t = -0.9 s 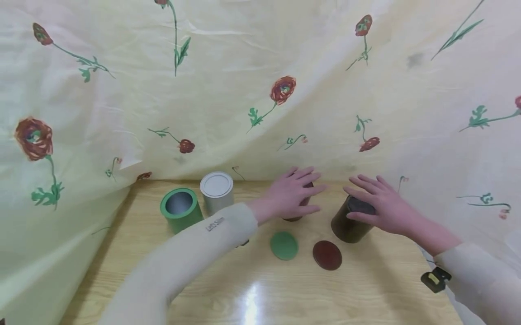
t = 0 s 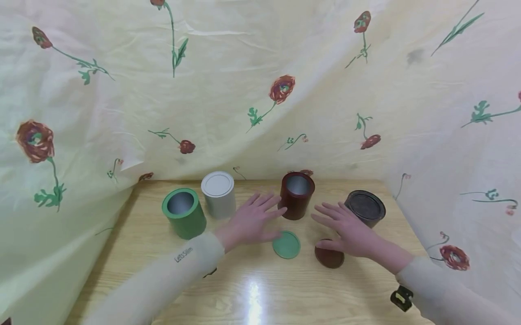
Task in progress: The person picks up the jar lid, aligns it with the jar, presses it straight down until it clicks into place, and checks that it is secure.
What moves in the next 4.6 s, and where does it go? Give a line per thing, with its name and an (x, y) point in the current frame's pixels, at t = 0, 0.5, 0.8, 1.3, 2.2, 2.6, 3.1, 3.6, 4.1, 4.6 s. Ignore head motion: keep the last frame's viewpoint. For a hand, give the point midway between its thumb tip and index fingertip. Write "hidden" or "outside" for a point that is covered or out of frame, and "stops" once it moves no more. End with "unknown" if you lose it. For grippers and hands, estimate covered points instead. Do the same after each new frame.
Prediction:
left hand: (293, 222) (284, 231) (283, 233) unknown
right hand: (322, 231) (312, 238) (310, 241) (308, 243) (305, 243) (303, 243) (303, 245) (301, 247) (297, 248) (295, 248)

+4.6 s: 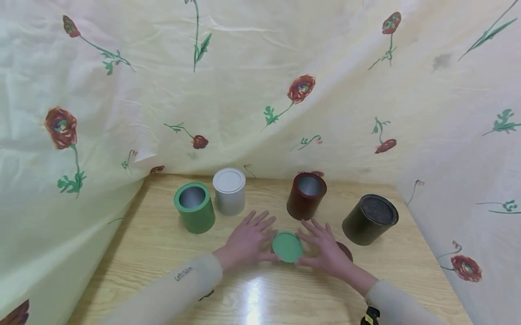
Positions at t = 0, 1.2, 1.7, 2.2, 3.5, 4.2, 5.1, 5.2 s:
green round lid: (287, 247) (278, 229) (266, 215) (253, 208) (212, 196) (199, 192) (191, 195) (191, 194)
left hand: (287, 245) (275, 227) (263, 216) (252, 207) (210, 199) (196, 193) (188, 196) (188, 196)
right hand: (303, 249) (294, 229) (283, 217) (270, 208) (230, 196) (216, 191) (206, 194) unknown

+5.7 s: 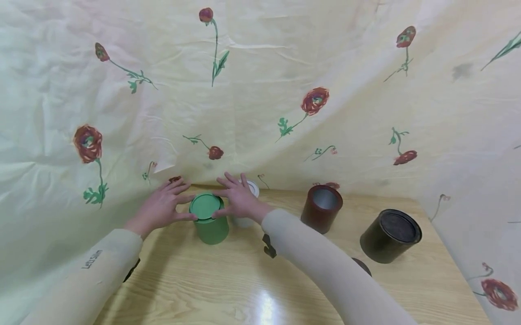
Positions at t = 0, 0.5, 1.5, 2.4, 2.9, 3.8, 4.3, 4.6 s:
left hand: (203, 207) (204, 209) (207, 210) (208, 209) (208, 210) (214, 205) (234, 202) (242, 203)

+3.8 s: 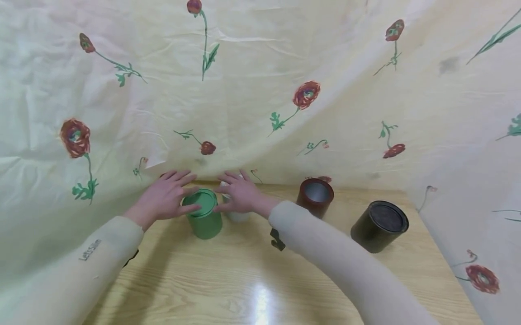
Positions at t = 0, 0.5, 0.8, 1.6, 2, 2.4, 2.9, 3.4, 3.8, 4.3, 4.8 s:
left hand: (207, 199) (226, 197) (235, 198) (271, 200) (288, 204) (300, 213) (312, 226) (320, 238) (325, 249) (333, 259) (339, 263)
right hand: (223, 200) (248, 200) (261, 200) (303, 205) (319, 213) (332, 221) (341, 236) (350, 251) (354, 261) (363, 269) (367, 273)

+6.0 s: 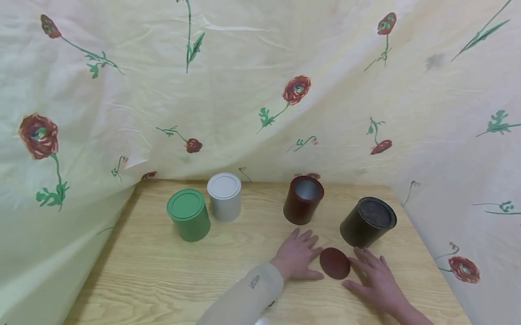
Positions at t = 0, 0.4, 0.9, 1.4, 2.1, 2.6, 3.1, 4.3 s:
dark red round lid: (335, 264) (335, 264) (333, 266) (332, 267) (328, 268) (321, 264) (315, 254) (311, 220)
left hand: (331, 263) (332, 263) (332, 266) (332, 266) (329, 267) (322, 262) (315, 252) (310, 219)
right hand: (355, 271) (353, 271) (352, 274) (350, 274) (345, 272) (339, 267) (332, 258) (329, 223)

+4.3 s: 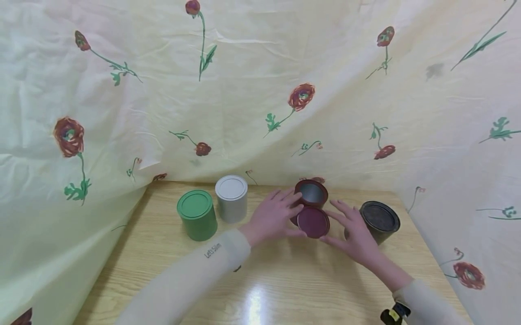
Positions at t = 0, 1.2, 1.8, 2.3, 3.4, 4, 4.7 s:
dark red round lid: (313, 221) (314, 202) (314, 194) stops
left hand: (313, 221) (314, 202) (315, 194) (315, 190) stops
right hand: (332, 226) (332, 205) (333, 197) (333, 192) (329, 192) stops

